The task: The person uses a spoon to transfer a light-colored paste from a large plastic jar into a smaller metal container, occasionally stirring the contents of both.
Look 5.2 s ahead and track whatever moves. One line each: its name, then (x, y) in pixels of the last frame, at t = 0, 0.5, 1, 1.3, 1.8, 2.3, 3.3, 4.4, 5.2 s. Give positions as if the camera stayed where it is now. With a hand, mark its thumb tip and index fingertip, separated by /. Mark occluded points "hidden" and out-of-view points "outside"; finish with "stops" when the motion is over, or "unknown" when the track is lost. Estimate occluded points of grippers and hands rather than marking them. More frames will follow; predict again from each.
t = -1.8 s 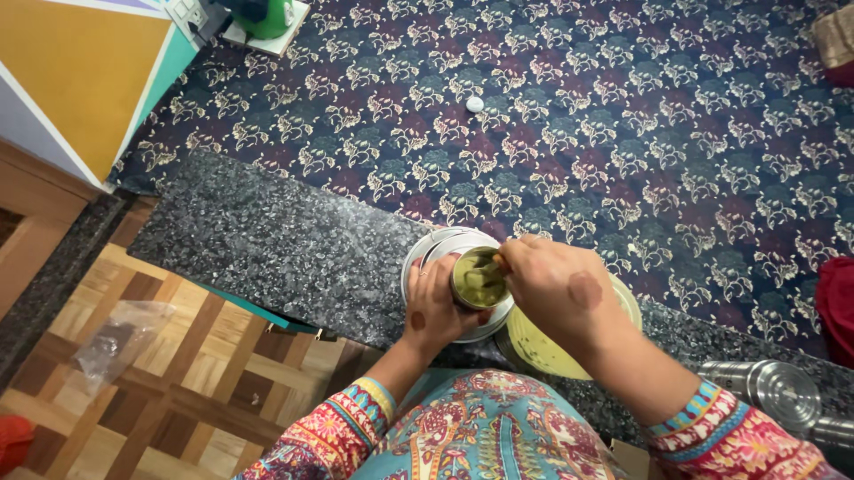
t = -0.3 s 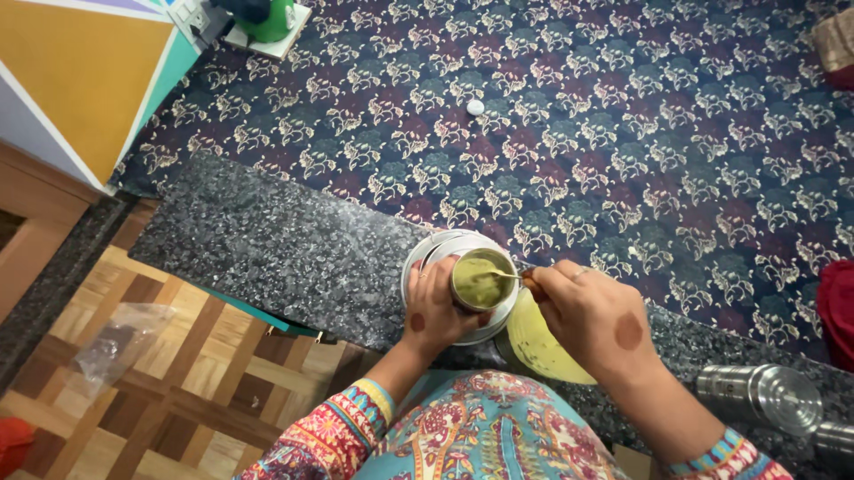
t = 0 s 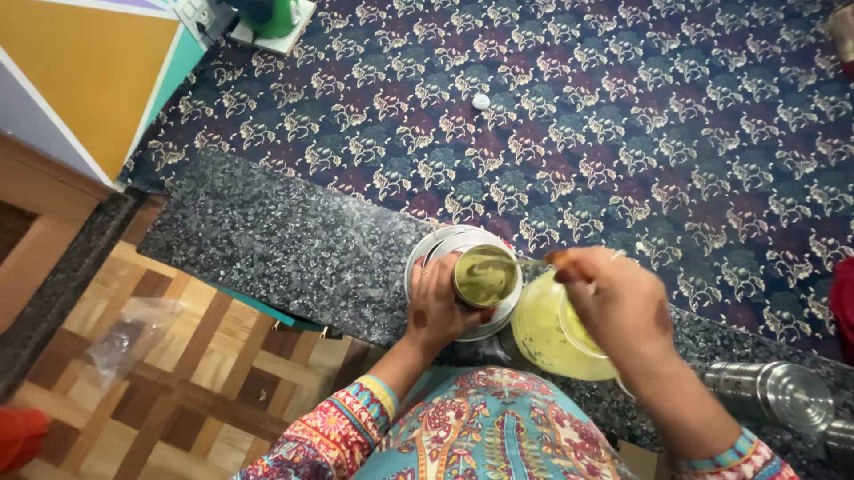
metal spoon: (523, 261) (594, 308) (589, 311) (586, 312) (582, 314) (612, 308) (569, 245) hidden (585, 312)
small round steel container: (484, 277) (471, 278) (467, 278) (465, 279) (464, 277) (466, 274) (476, 275) (464, 275) (466, 272)
right hand: (561, 276)/(556, 265) (613, 312)/(609, 304) (551, 307)/(550, 305) (548, 316)/(547, 315) (614, 305)/(608, 301) (663, 305)/(649, 308) (631, 249)/(615, 252) (553, 313)/(557, 318) (615, 307)/(604, 306)

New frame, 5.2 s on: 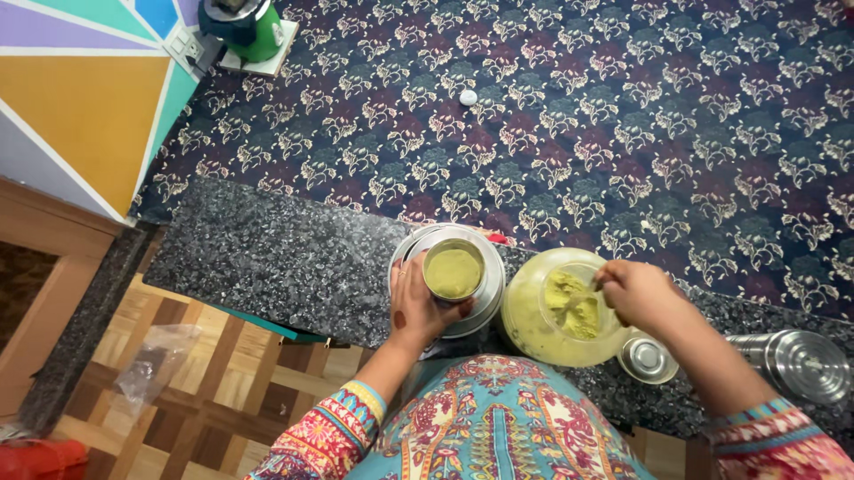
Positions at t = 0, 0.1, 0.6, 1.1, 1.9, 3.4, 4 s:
metal spoon: (582, 297) (590, 296) (577, 238) (482, 253) hidden (610, 286) (491, 246)
right hand: (611, 288)/(600, 288) (628, 286)/(615, 286) (626, 220)/(615, 238) (523, 266)/(516, 256) (548, 311)/(554, 304) (645, 274)/(628, 278) (539, 242)/(523, 242)

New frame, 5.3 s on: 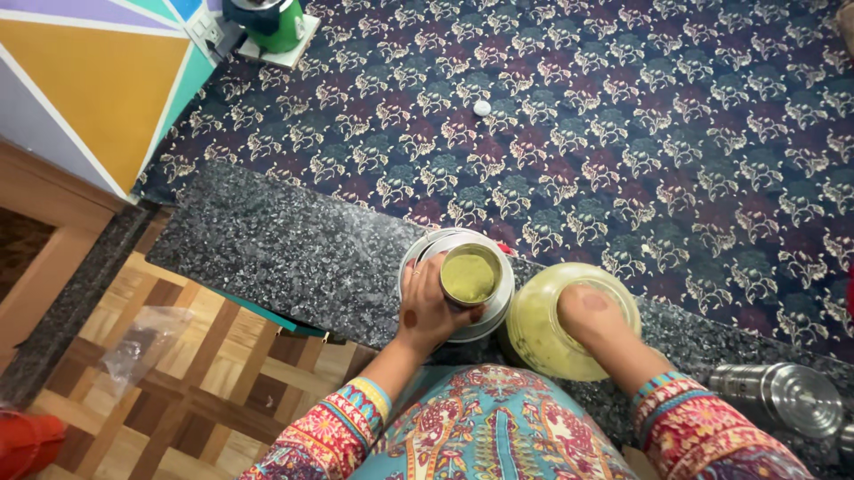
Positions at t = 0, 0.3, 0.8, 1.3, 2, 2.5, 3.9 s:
metal spoon: hidden hidden hidden hidden (628, 307) (526, 266) hidden
right hand: (560, 317)/(565, 312) (557, 315)/(560, 309) (548, 314)/(549, 307) (566, 317)/(563, 319) (670, 306)/(655, 317) (578, 281)/(571, 279) (580, 302)/(584, 316)

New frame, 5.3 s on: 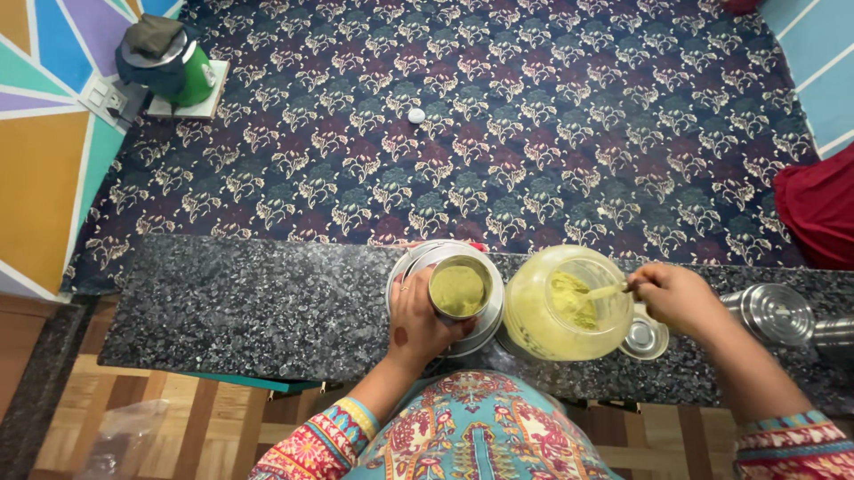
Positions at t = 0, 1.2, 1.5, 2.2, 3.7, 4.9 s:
metal spoon: (600, 292) (509, 257) (619, 262) hidden (611, 294) (510, 265)
right hand: (639, 290)/(629, 290) (559, 265)/(559, 261) (647, 251)/(644, 254) (560, 281)/(573, 289) (653, 292)/(639, 296) (563, 281)/(566, 275)

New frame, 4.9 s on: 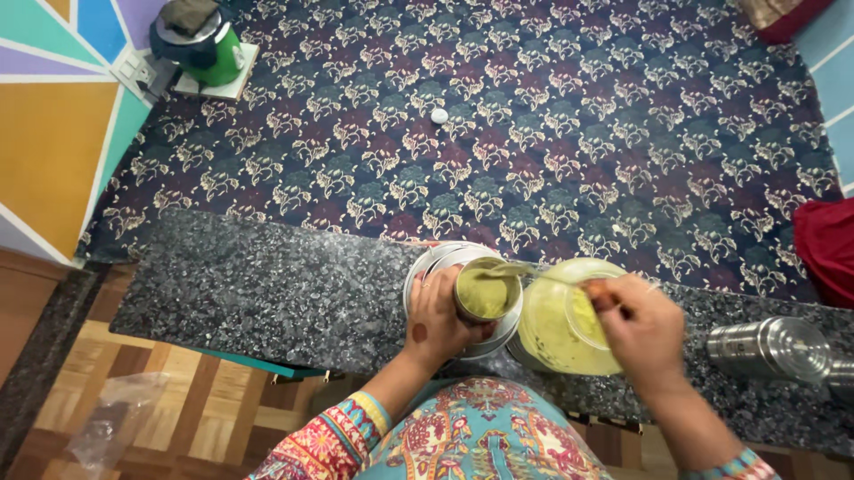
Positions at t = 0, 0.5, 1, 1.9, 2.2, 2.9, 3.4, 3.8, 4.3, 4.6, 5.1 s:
metal spoon: (534, 273) (632, 313) hidden hidden hidden hidden (633, 312) (584, 263) (513, 295) (550, 276) (606, 320)
right hand: (587, 295)/(590, 289) (656, 310)/(667, 303) (576, 303)/(578, 304) (574, 302)/(581, 313) (572, 314)/(579, 317) (595, 308)/(594, 308) (679, 309)/(672, 307) (631, 253)/(622, 258) (551, 312)/(548, 300) (606, 281)/(595, 277) (626, 312)/(620, 308)

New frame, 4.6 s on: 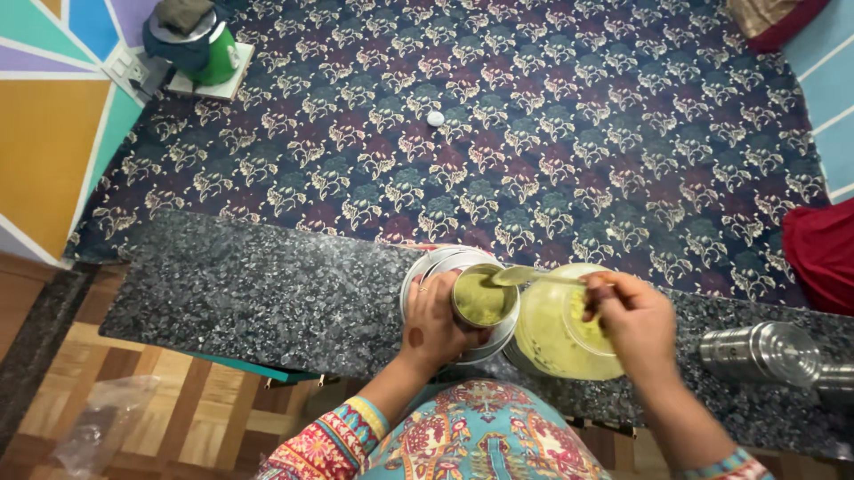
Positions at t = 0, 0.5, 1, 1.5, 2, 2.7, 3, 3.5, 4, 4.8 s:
metal spoon: (542, 277) (598, 321) hidden hidden hidden (626, 319) (627, 285) (523, 286) (631, 271) hidden
right hand: (597, 282)/(586, 279) (617, 313)/(611, 309) (576, 308)/(572, 301) (561, 321)/(557, 315) (585, 329)/(580, 324) (668, 321)/(655, 328) (684, 293)/(672, 296) (567, 305)/(559, 291) (687, 266)/(670, 262) (585, 291)/(589, 301)

